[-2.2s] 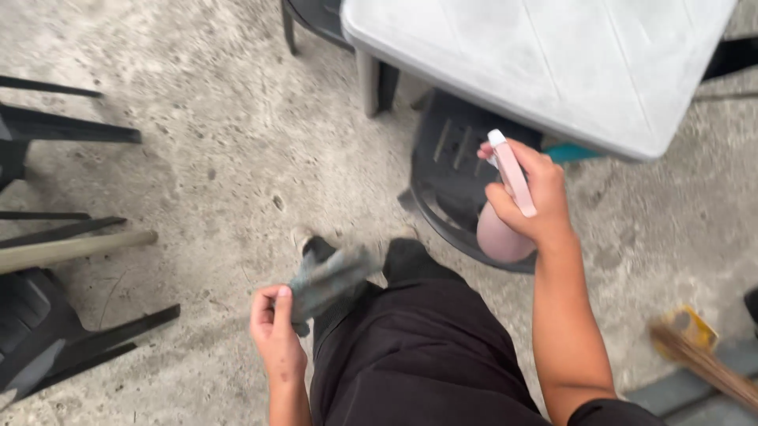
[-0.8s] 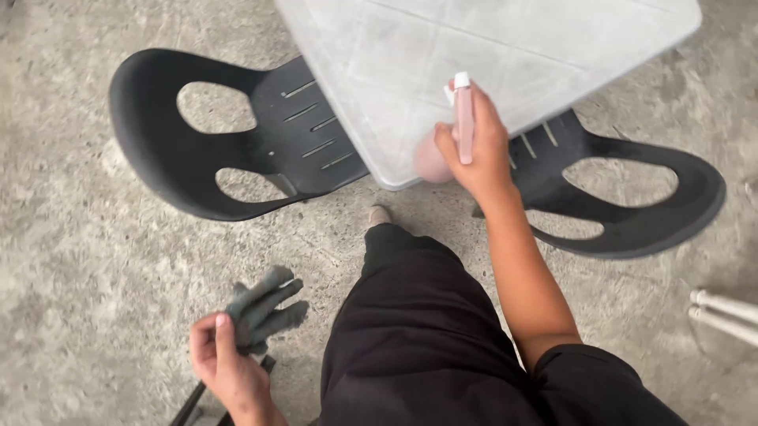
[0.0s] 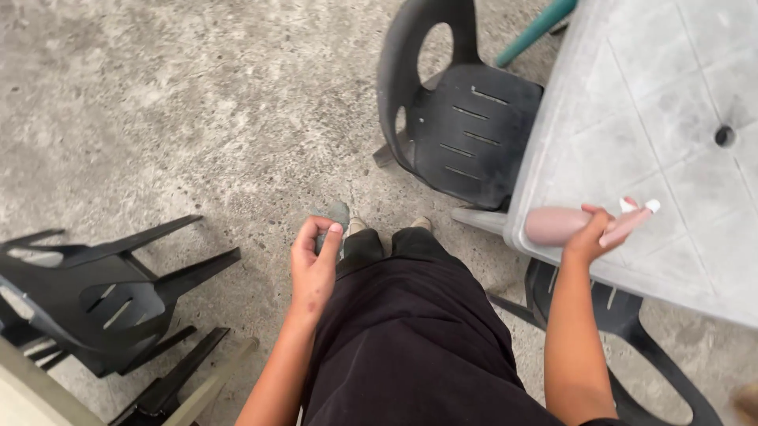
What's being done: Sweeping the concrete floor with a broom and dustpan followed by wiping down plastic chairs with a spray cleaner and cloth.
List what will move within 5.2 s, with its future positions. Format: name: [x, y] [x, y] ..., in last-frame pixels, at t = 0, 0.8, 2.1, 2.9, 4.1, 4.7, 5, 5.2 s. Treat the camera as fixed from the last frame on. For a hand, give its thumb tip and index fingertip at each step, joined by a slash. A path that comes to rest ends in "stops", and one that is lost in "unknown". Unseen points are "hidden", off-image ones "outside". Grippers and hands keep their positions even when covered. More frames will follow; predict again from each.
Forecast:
pink spray bottle: [571, 226] [572, 225] [561, 237] [642, 238] stops
gray cleaning cloth: [334, 221] [330, 241] [360, 221] outside outside outside outside outside
black plastic chair with yellow mark: [610, 319] [610, 319] [610, 319] [610, 319] [633, 350] outside outside outside
left hand: [337, 227]/[337, 233] [320, 246]/[321, 251] [351, 229]/[350, 234] outside [578, 391]/[586, 384] outside outside outside
right hand: [599, 213]/[635, 201] [605, 213]/[636, 201] [574, 227]/[623, 215] [665, 304]/[677, 280] outside outside outside outside

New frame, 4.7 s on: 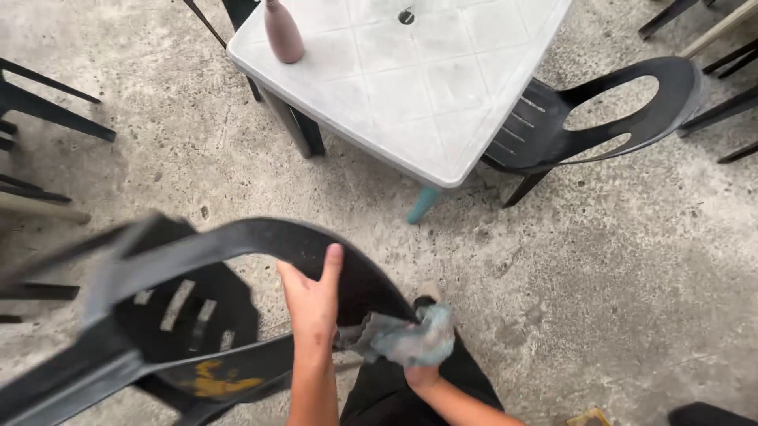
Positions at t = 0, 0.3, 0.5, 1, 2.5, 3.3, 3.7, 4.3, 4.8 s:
pink spray bottle: [282, 31] [282, 31] [282, 31] [282, 31] [282, 31] [340, 22] [496, 38] [531, 50] [531, 50]
gray cleaning cloth: [405, 338] [480, 270] [535, 242] [563, 186] [478, 77] [421, 101] [421, 101] [473, 82] [483, 50]
black plastic chair with yellow mark: [195, 331] [184, 227] [228, 138] [348, 3] outside outside stops
left hand: [323, 244]/[292, 237] [552, 177]/[462, 169] [700, 95]/[607, 60] [725, 48]/[689, 19] [434, 20]/[430, 16] outside/[332, 2] [500, 18]/[486, 22] [456, 46]/[452, 56] [480, 30]/[478, 39]
right hand: [397, 334]/[403, 313] [467, 295]/[462, 276] [519, 240]/[508, 223] [553, 171]/[539, 157] [479, 74]/[470, 85] [461, 61]/[452, 31] [487, 34]/outside [523, 12]/[515, 7] [525, 15]/[518, 13]

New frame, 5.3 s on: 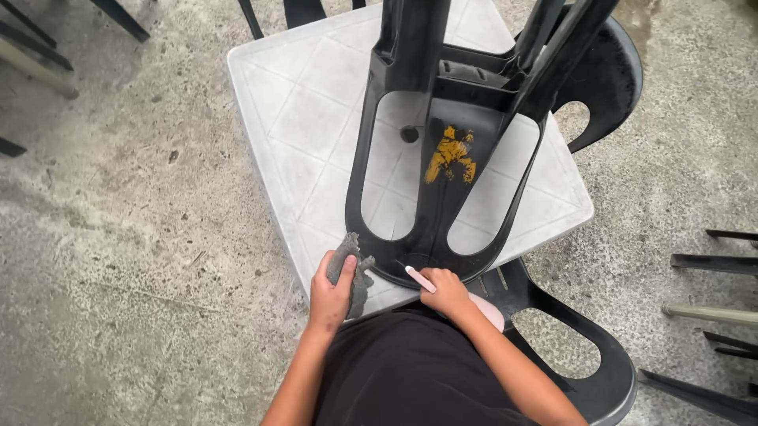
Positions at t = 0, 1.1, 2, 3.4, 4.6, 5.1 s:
pink spray bottle: [471, 308] [436, 277] [460, 257] [458, 264] [316, 209] [316, 209]
gray cleaning cloth: [351, 272] [346, 269] [358, 271] [375, 276] [362, 255] [453, 106]
left hand: [352, 257]/[353, 260] [345, 252]/[346, 257] [359, 256]/[360, 260] [378, 262]/[376, 268] [356, 254]/[352, 239] [380, 235]/[387, 225]
right hand: [428, 287]/[419, 278] [416, 267]/[409, 254] [470, 245]/[465, 230] [474, 254]/[482, 242] [363, 273]/[379, 234] [444, 122]/[466, 88]

